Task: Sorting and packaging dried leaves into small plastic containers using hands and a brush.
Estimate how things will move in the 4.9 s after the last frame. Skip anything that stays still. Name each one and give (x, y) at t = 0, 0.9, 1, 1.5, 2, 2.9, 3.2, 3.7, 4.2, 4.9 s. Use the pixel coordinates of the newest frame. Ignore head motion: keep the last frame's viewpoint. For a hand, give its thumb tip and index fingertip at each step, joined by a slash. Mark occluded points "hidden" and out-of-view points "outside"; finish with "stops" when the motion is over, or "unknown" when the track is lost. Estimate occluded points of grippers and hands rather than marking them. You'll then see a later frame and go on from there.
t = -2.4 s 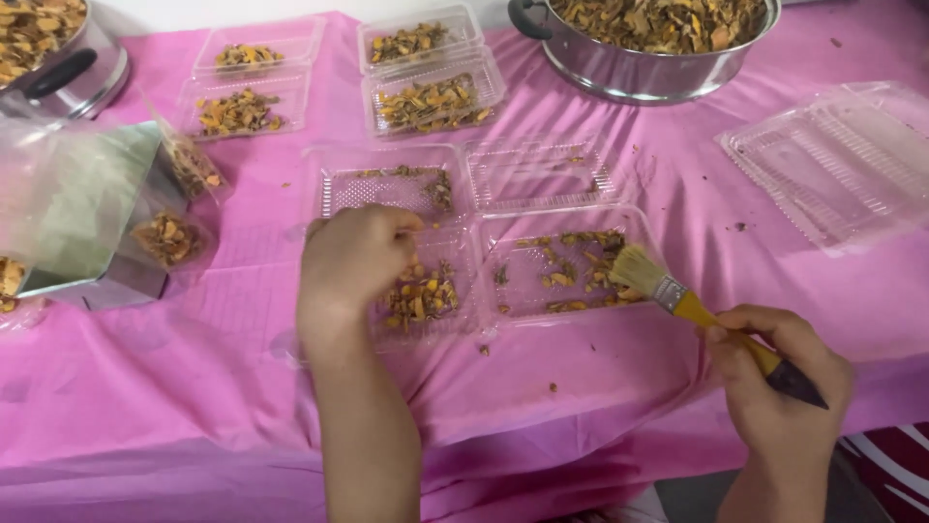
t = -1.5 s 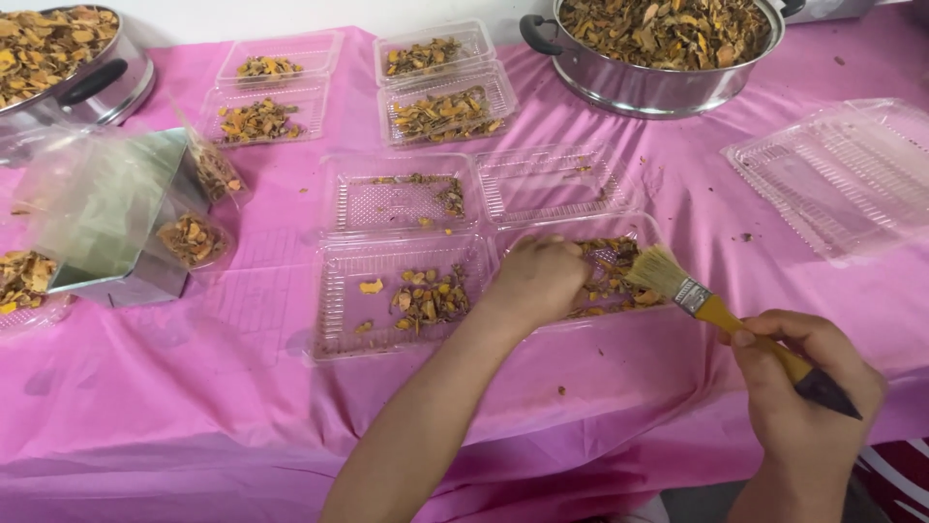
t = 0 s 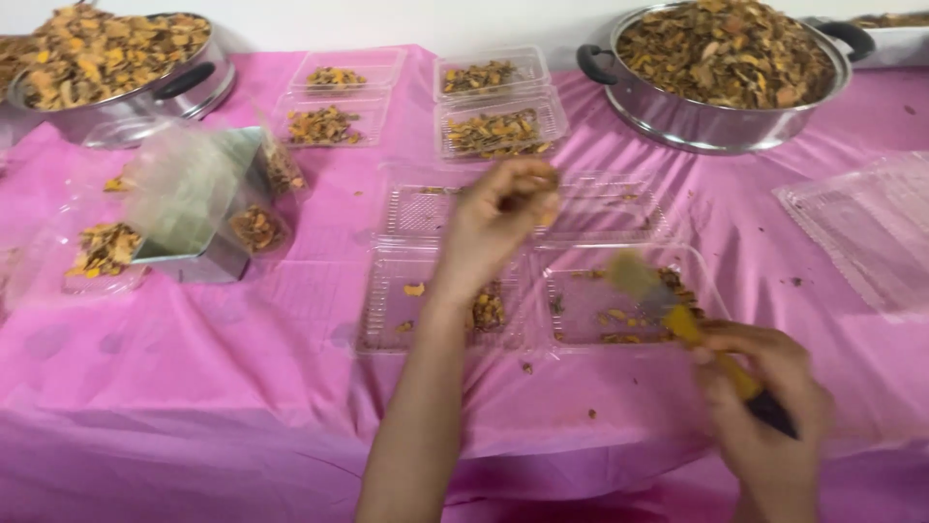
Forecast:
yellow-handled paintbrush: (688, 331) (772, 317) (772, 315) (766, 312) (761, 309) (758, 311) (759, 316) (762, 319) (762, 324) (751, 323)
left hand: (549, 208)/(552, 187) (621, 328)/(613, 324) (625, 320)/(618, 316) (638, 309)/(652, 281) (607, 296)/(614, 294) (582, 290)/(585, 298) (573, 293)/(582, 305) (576, 301)/(590, 313) (601, 301)/(584, 314) (604, 320)/(606, 326)
right hand: (703, 356)/(705, 346) (779, 340)/(793, 334) (782, 340)/(795, 336) (776, 333)/(789, 331) (771, 332)/(777, 327) (768, 332)/(777, 333) (772, 338)/(784, 334) (768, 341)/(783, 335) stops

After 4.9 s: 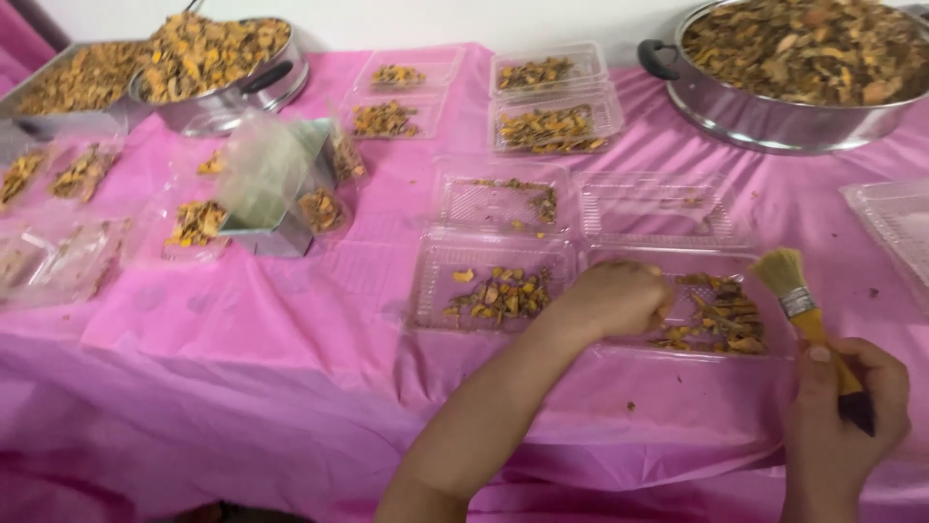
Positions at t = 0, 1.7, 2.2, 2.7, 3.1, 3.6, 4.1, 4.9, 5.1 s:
yellow-handled paintbrush: (810, 330) (804, 327) (820, 358) (770, 344) (815, 334) (725, 327) (716, 323) (756, 340) (762, 343)
small brown dried leaf piece: hidden hidden (661, 254) (672, 252) (534, 248) hidden hidden hidden hidden
left hand: (646, 317)/(648, 324) (630, 315)/(638, 323) (673, 270)/(682, 260) (670, 260)/(679, 246) (522, 254)/(552, 242) (624, 292)/(617, 278) (620, 273)/(613, 279) (608, 280)/(615, 297) (627, 287)/(619, 290)
right hand: (825, 351)/(842, 348) (820, 347)/(827, 346) (840, 389)/(833, 382) (801, 366)/(801, 358) (837, 365)/(845, 358) (727, 354)/(735, 335) (717, 349)/(726, 332) (775, 362)/(782, 353) (783, 366)/(792, 355)

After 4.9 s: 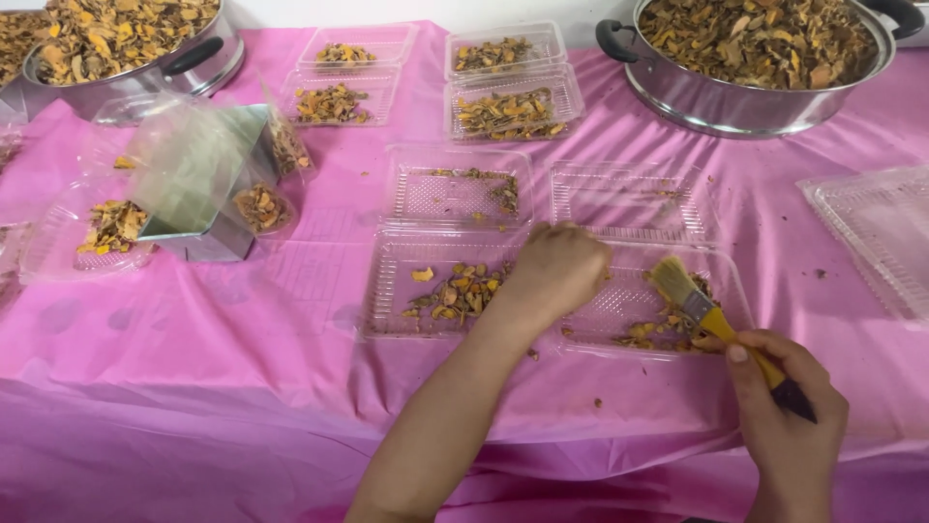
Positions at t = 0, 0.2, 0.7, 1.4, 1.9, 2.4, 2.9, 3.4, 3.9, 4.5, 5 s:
yellow-handled paintbrush: (720, 327) (726, 330) (734, 332) (730, 336) (732, 337) (739, 340) (712, 337) (734, 336) (756, 315) (728, 312) (716, 340)
thin dried leaf piece: hidden hidden hidden hidden hidden hidden (642, 237) (645, 232) (503, 233) hidden hidden
small orange dried leaf piece: hidden hidden hidden hidden hidden hidden hidden hidden hidden (635, 321) (628, 272)
left hand: (574, 271)/(582, 288) (593, 276)/(585, 280) (578, 278)/(593, 283) (580, 282)/(591, 289) (582, 291)/(584, 302) (601, 295)/(599, 304) (637, 254)/(650, 250) (638, 234)/(650, 221) (505, 240)/(495, 248) (627, 337)/(639, 321) (621, 270)/(623, 281)
right hand: (738, 349)/(745, 339) (746, 352)/(754, 341) (754, 356)/(764, 345) (750, 357)/(758, 348) (752, 358)/(760, 347) (757, 363)/(766, 353) (723, 369)/(729, 355) (736, 369)/(742, 357) (773, 338)/(784, 331) (736, 336)/(744, 323) (729, 367)/(728, 354)

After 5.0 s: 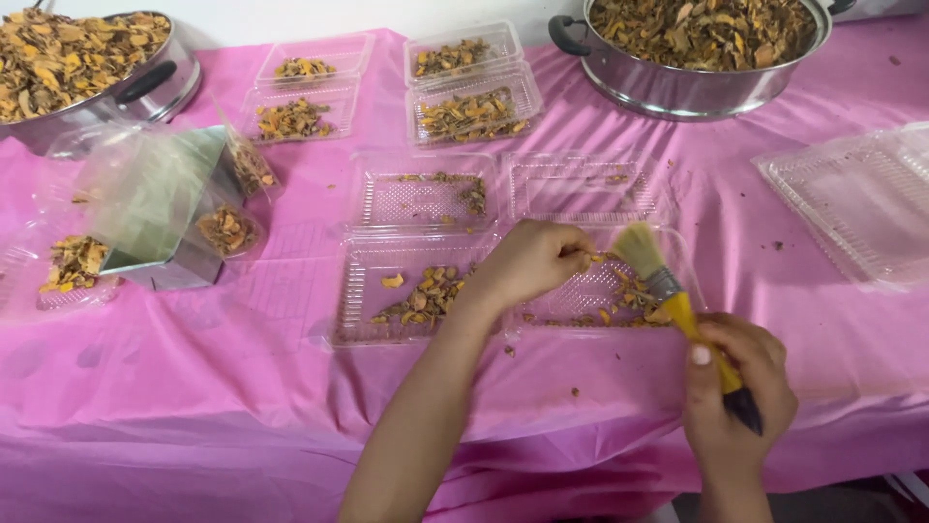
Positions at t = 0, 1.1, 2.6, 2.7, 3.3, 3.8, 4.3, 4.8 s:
yellow-handled paintbrush: (682, 315) (710, 277) (697, 282) (647, 292) (697, 303) (706, 284) (703, 284) (701, 298)
small orange dried leaf piece: (597, 257) (504, 198) hidden hidden hidden hidden hidden hidden
long orange dried leaf piece: hidden hidden (599, 206) (604, 201) (449, 228) hidden hidden hidden
left hand: (589, 256)/(593, 266) (532, 245)/(536, 237) (587, 226)/(596, 209) (587, 222)/(598, 207) (451, 242)/(467, 238) (636, 286)/(631, 259) (631, 292)/(614, 297) (607, 266)/(598, 275)
right hand: (696, 339)/(695, 328) (724, 299)/(730, 287) (710, 325)/(707, 308) (677, 325)/(676, 310) (725, 330)/(730, 315) (719, 310)/(725, 291) (706, 311)/(713, 292) (712, 320)/(714, 305)

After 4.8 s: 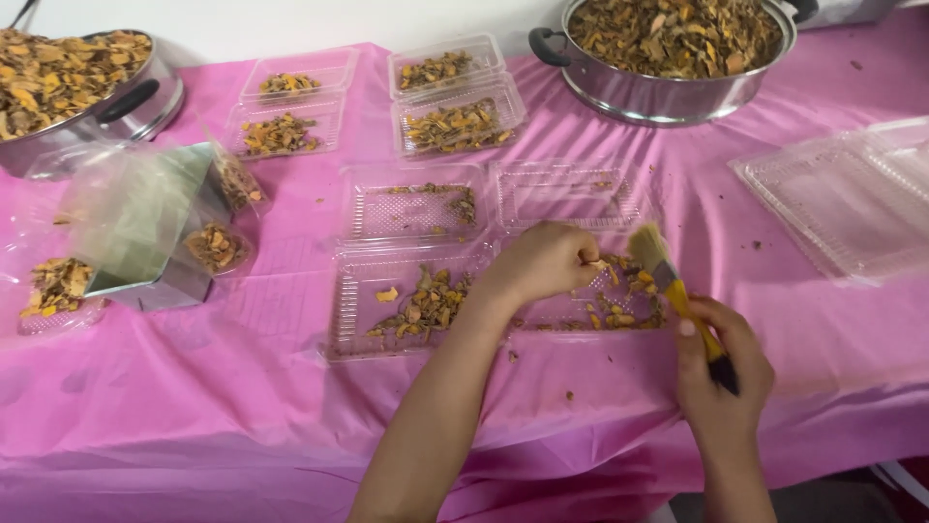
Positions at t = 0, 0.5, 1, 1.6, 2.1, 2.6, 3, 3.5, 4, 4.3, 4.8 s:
yellow-handled paintbrush: (679, 301) (698, 313) (714, 301) (703, 307) (683, 321) (656, 314) (655, 319) (686, 332) (728, 336) (718, 337) (691, 330)
tan dried leaf piece: (599, 264) (604, 224) (605, 226) (510, 250) hidden hidden hidden hidden hidden hidden hidden
left hand: (590, 274)/(581, 282) (600, 242)/(603, 239) (600, 240)/(590, 244) (500, 256)/(488, 264) (571, 270)/(572, 259) (552, 305)/(538, 288) (536, 300)/(539, 305) (581, 318)/(578, 305) (597, 311)/(575, 303) (576, 300)/(575, 310) (596, 256)/(607, 253)
right hand: (690, 322)/(692, 307) (707, 345)/(695, 328) (728, 338)/(725, 320) (723, 324)/(724, 309) (688, 339)/(689, 322) (671, 330)/(667, 316) (668, 345)/(666, 323) (699, 357)/(700, 341) (746, 349)/(747, 338) (735, 353)/(733, 342) (700, 356)/(697, 340)

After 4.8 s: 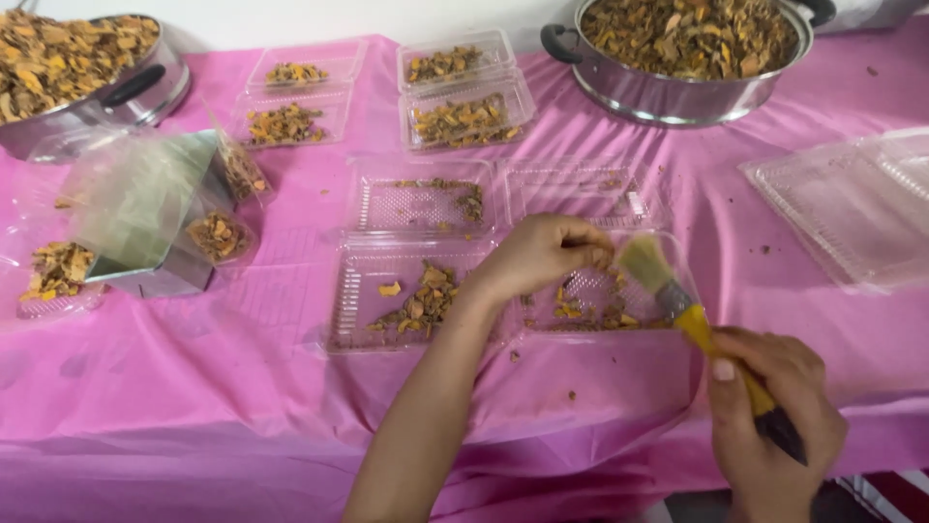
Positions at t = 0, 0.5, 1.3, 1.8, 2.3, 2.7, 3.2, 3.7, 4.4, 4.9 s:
yellow-handled paintbrush: (698, 333) (672, 332) (693, 330) (674, 319) (673, 314) (668, 309) (646, 331) (671, 332) (708, 338) (693, 328)
small dried leaf piece: (611, 261) (557, 224) hidden hidden hidden hidden hidden hidden hidden hidden
small dried leaf piece: hidden hidden hidden (591, 254) (512, 227) hidden hidden hidden hidden hidden
left hand: (603, 254)/(614, 251) (555, 233)/(567, 227) (534, 293)/(551, 308) (583, 258)/(596, 250) (516, 237)/(496, 253) (508, 256)/(493, 264) (520, 278)/(532, 286) (581, 343)/(565, 322) (567, 335)/(544, 319) (579, 284)/(576, 300)
right hand: (707, 359)/(705, 343) (685, 358)/(687, 340) (710, 348)/(708, 334) (682, 353)/(678, 339) (688, 345)/(687, 326) (671, 328)/(668, 312) (664, 356)/(662, 338) (687, 349)/(685, 334) (730, 349)/(731, 333) (705, 358)/(708, 342)

